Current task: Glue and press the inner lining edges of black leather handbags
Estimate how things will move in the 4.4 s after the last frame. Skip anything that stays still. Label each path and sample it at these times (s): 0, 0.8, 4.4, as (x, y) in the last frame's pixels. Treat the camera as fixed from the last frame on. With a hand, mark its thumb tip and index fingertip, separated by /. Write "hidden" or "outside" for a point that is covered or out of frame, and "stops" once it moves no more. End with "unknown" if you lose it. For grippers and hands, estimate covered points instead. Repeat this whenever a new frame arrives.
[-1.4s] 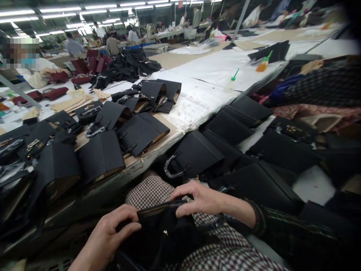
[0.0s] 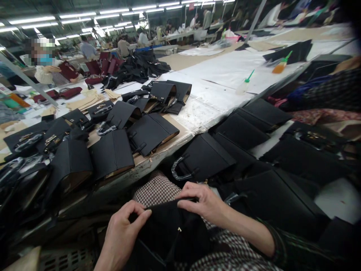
black leather handbag with exposed lining: (169, 233) (175, 242) (136, 269)
left hand: (149, 209)/(144, 220) (153, 210)/(148, 220) outside
right hand: (179, 204)/(175, 202) (167, 215)/(177, 215) (165, 188)/(166, 188)

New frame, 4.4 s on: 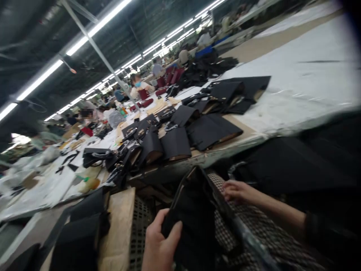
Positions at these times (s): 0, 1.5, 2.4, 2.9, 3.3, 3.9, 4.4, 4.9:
black leather handbag with exposed lining: (195, 222) (200, 229) (202, 231) stops
left hand: (184, 222)/(181, 218) (181, 226)/(178, 220) (184, 223)/(182, 221) (185, 223)/(184, 229) (183, 219)/(179, 235) (185, 225)/(183, 222) (187, 211)/(186, 223) (192, 206)/(191, 214)
right hand: (223, 182)/(224, 183) (196, 200)/(199, 199) (196, 197)/(198, 197) (193, 197)/(195, 195) (190, 196)/(195, 195) (190, 196)/(195, 195) (190, 200)/(189, 201) (192, 200)/(190, 201)

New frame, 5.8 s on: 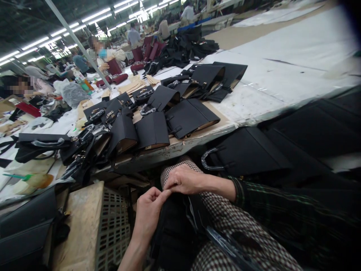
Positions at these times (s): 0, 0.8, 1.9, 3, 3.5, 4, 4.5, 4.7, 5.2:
black leather handbag with exposed lining: (176, 227) (176, 226) (180, 224) (178, 220) (173, 225) (196, 219) (202, 209) (207, 200) (210, 201)
left hand: (168, 190)/(161, 204) (148, 185)/(148, 195) (163, 201)/(163, 202) (168, 191)/(166, 192) (167, 192)/(171, 186) (174, 212)/(177, 199) (179, 197)/(184, 195) (182, 192)/(188, 186) (190, 188)/(196, 182)
right hand: (168, 192)/(165, 193) (168, 192)/(166, 192) (168, 193)/(165, 192) (170, 175)/(165, 170) (204, 216)/(189, 173) (230, 196)/(208, 180) (227, 201)/(214, 195) (230, 192)/(215, 184) (219, 194)/(196, 179)

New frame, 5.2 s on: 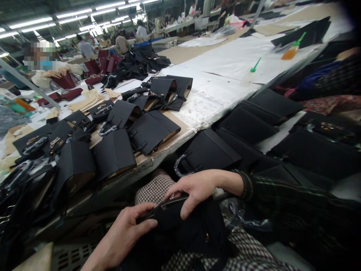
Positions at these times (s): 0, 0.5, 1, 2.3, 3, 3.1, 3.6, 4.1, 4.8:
black leather handbag with exposed lining: (180, 230) (175, 227) (169, 227) (164, 245) (161, 246) (160, 248) (163, 249) (167, 242) (170, 239)
left hand: (158, 221)/(165, 208) (150, 217)/(151, 209) (147, 217)/(148, 208) (153, 228)/(147, 222) (138, 235)/(143, 221) (145, 226)/(143, 226) (139, 240)/(146, 222) (153, 222)/(153, 220) (152, 230)/(152, 237)
right hand: (186, 219)/(164, 203) (181, 212)/(161, 202) (175, 220)/(173, 220) (175, 263)/(163, 232) (167, 226)/(155, 224) (169, 234)/(156, 226) (168, 224)/(158, 222) (171, 211)/(164, 215) (168, 211)/(156, 220)

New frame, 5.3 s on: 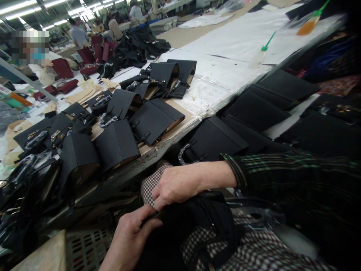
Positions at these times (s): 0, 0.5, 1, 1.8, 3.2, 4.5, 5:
black leather handbag with exposed lining: (179, 226) (179, 224) (180, 223) (181, 227) (177, 232) (177, 236) (176, 231)
left hand: (160, 219)/(160, 223) (156, 210)/(158, 213) (158, 210)/(160, 212) (167, 219)/(157, 204) (148, 218)/(154, 205) (150, 215)/(152, 209) (161, 210)/(157, 215)
right hand: (167, 206)/(166, 210) (173, 197)/(171, 205) (169, 200)/(158, 197) (170, 199)/(167, 199) (163, 212)/(161, 210) (165, 214)/(168, 211) (163, 209)/(167, 207)

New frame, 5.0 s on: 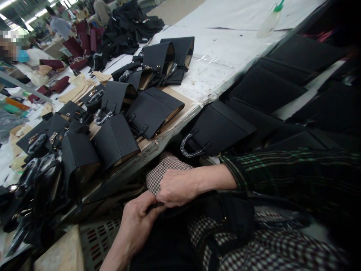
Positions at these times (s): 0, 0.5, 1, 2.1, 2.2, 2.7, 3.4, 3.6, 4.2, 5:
black leather handbag with exposed lining: (180, 226) (185, 217) (184, 221) (181, 222) (181, 223) (181, 218) (181, 214) (180, 212) (185, 212) (197, 212)
left hand: (164, 206)/(161, 211) (160, 207)/(154, 213) (164, 225)/(159, 204) (159, 212)/(161, 206) (159, 210)/(161, 206) (158, 204)/(159, 214) (159, 204)/(164, 194) (158, 202)/(165, 193) (169, 192)/(169, 199) (179, 201)/(175, 212)
right hand: (166, 205)/(171, 202) (175, 197)/(171, 199) (178, 194)/(166, 194) (176, 192)/(180, 192) (176, 191)/(180, 192) (177, 189)/(182, 188) (172, 182)/(177, 181) (170, 183)/(161, 182) (177, 187)/(166, 185) (228, 202)/(214, 200)

